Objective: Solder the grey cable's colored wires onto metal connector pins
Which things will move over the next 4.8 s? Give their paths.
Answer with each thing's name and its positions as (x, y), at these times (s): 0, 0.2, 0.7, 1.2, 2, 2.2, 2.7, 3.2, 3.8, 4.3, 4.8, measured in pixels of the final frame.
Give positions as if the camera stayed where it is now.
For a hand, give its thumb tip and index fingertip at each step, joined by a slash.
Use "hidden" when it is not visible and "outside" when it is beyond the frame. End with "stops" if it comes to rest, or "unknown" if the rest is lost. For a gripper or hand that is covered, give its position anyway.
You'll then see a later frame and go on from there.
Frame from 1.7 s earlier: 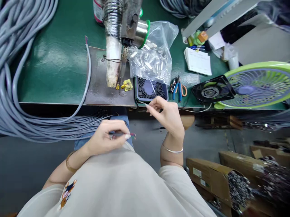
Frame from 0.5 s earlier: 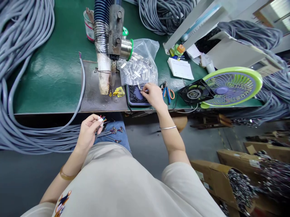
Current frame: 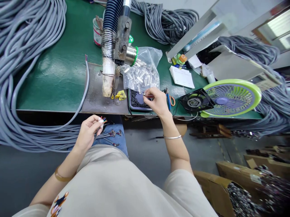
grey cable with colored wires: (99, 122) (102, 120) (111, 118) (110, 117) (108, 110) stops
metal multi-pin connector: (144, 95) (149, 100) (136, 115) (124, 113) (118, 106) stops
thin solder wire: hidden hidden (137, 102) (133, 100) (132, 97) stops
left hand: (106, 121)/(101, 123) (109, 119)/(105, 120) (117, 116)/(113, 117) (117, 117)/(113, 118) (115, 109)/(112, 110) stops
right hand: (146, 97)/(148, 99) (146, 103)/(150, 108) (137, 115)/(141, 118) (128, 114)/(130, 118) (123, 112)/(122, 113) (122, 110)/(122, 112) stops

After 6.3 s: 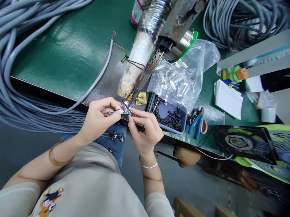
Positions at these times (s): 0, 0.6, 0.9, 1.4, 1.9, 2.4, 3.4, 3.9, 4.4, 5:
grey cable with colored wires: (112, 112) (113, 111) (114, 114) (109, 118) (110, 120) (108, 121) (113, 114) (113, 114) (112, 116) (113, 113)
metal multi-pin connector: (127, 107) (128, 107) (127, 110) (125, 121) (124, 116) (123, 115) (128, 106) (127, 108) (125, 110) (127, 106)
thin solder wire: (156, 104) (155, 104) (156, 106) (160, 117) (151, 108) (151, 107) (156, 105) (154, 106) (154, 104) (154, 103)
left hand: (123, 114)/(120, 114) (124, 112)/(121, 113) (124, 115)/(120, 111) (118, 118)/(119, 117) (120, 122)/(118, 120) (119, 121)/(118, 120) (122, 112)/(122, 111) (123, 112)/(121, 112) (123, 117)/(119, 117) (121, 112)/(122, 113)
right hand: (130, 117)/(131, 121) (129, 116)/(130, 118) (130, 118)/(131, 122) (158, 135)/(169, 129) (128, 123)/(129, 125) (128, 122)/(128, 124) (131, 116)/(132, 120) (129, 118)/(129, 122) (131, 118)/(131, 122) (130, 114)/(131, 119)

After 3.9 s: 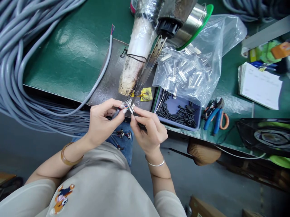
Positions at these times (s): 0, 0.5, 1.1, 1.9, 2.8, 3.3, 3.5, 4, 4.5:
thin solder wire: (159, 102) (159, 100) (159, 98) (159, 100) (157, 98) (165, 110) (157, 102) (160, 99) (159, 99)
right hand: (133, 117)/(132, 121) (135, 116)/(135, 121) (134, 112)/(134, 117) (135, 115)/(135, 120) (131, 112)/(131, 115) (160, 129)/(178, 124) (134, 120)/(133, 121) (134, 112)/(133, 117) (131, 112)/(132, 117)

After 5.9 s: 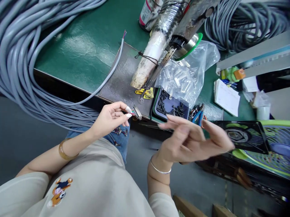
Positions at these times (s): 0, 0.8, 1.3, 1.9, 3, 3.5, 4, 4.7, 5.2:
grey cable with colored wires: (123, 114) (121, 114) (126, 107) (127, 103) (128, 102) (127, 103) (121, 129) (111, 139) (119, 133)
metal multi-pin connector: (137, 113) (134, 110) (137, 101) (140, 96) (141, 97) (139, 98) (136, 131) (120, 139) (133, 137)
thin solder wire: hidden (158, 103) (161, 99) (163, 94) (162, 92) (162, 95) (176, 117) (152, 119) (171, 101)
left hand: (134, 117)/(130, 114) (128, 117)/(124, 115) (136, 106)/(132, 106) (137, 100)/(133, 101) (137, 101)/(135, 103) (136, 103)/(134, 103) (129, 107)/(132, 114) (123, 124)/(125, 134) (128, 135)/(127, 129)
right hand: (178, 122)/(208, 119) (137, 118)/(138, 120) (139, 112)/(139, 116) (141, 105)/(142, 108) (141, 103)/(142, 106) (140, 105)/(141, 111) (164, 154)/(151, 148) (122, 136)/(121, 140) (176, 110)/(175, 110)

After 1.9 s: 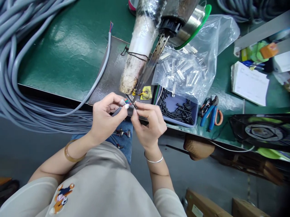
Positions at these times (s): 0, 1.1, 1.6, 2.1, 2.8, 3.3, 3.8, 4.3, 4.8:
grey cable with colored wires: (117, 110) (118, 110) (117, 111) (114, 140) (102, 154) (110, 147) (115, 133) (117, 131) (118, 139)
metal multi-pin connector: (131, 101) (132, 102) (131, 103) (130, 141) (113, 151) (126, 150) (128, 139) (130, 139) (134, 144)
thin solder wire: (159, 96) (157, 94) (157, 97) (174, 129) (148, 127) (173, 99) (169, 89) (163, 115) (162, 119)
small black sleeve tube: hidden hidden hidden hidden hidden (180, 107) (182, 99) (136, 127) (130, 133)
left hand: (128, 106)/(124, 107) (128, 108)/(126, 111) (128, 110)/(125, 110) (119, 116)/(126, 120) (112, 137)/(119, 145) (119, 150)/(120, 140) (128, 137)/(125, 134) (130, 137)/(125, 134) (125, 139)/(126, 129)
right hand: (135, 111)/(135, 116) (134, 109)/(134, 113) (133, 111)/(134, 119) (157, 181)/(145, 167) (116, 147)/(115, 151) (179, 110)/(179, 110) (180, 102)/(180, 101) (141, 128)/(138, 130) (132, 134)/(133, 137)

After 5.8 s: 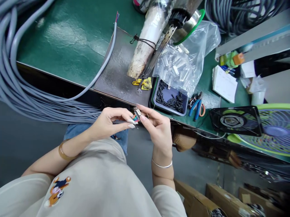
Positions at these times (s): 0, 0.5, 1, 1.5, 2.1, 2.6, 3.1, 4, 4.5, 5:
grey cable with colored wires: (124, 121) (125, 113) (122, 101) (127, 93) (129, 86) (129, 86) (128, 89) (126, 96) (118, 119) (114, 133)
metal multi-pin connector: (137, 113) (136, 107) (133, 99) (135, 91) (134, 88) (135, 89) (133, 91) (134, 99) (132, 116) (127, 128)
thin solder wire: (155, 101) (161, 102) (160, 96) (161, 87) (162, 83) (163, 82) (162, 83) (162, 87) (166, 95) (169, 104)
left hand: (134, 126)/(131, 126) (136, 117)/(131, 117) (132, 105)/(125, 104) (133, 95)/(130, 97) (134, 91)/(130, 92) (134, 91)/(131, 92) (132, 93)/(129, 93) (133, 101)/(129, 101) (126, 120)/(127, 122) (119, 120)/(121, 120)
right hand: (139, 116)/(135, 106) (138, 117)/(137, 117) (161, 111)/(165, 106) (143, 99)/(145, 104) (142, 95)/(141, 97) (141, 94)/(141, 94) (139, 95)/(141, 98) (146, 102)/(146, 102) (167, 112)/(175, 109) (166, 117)/(175, 117)

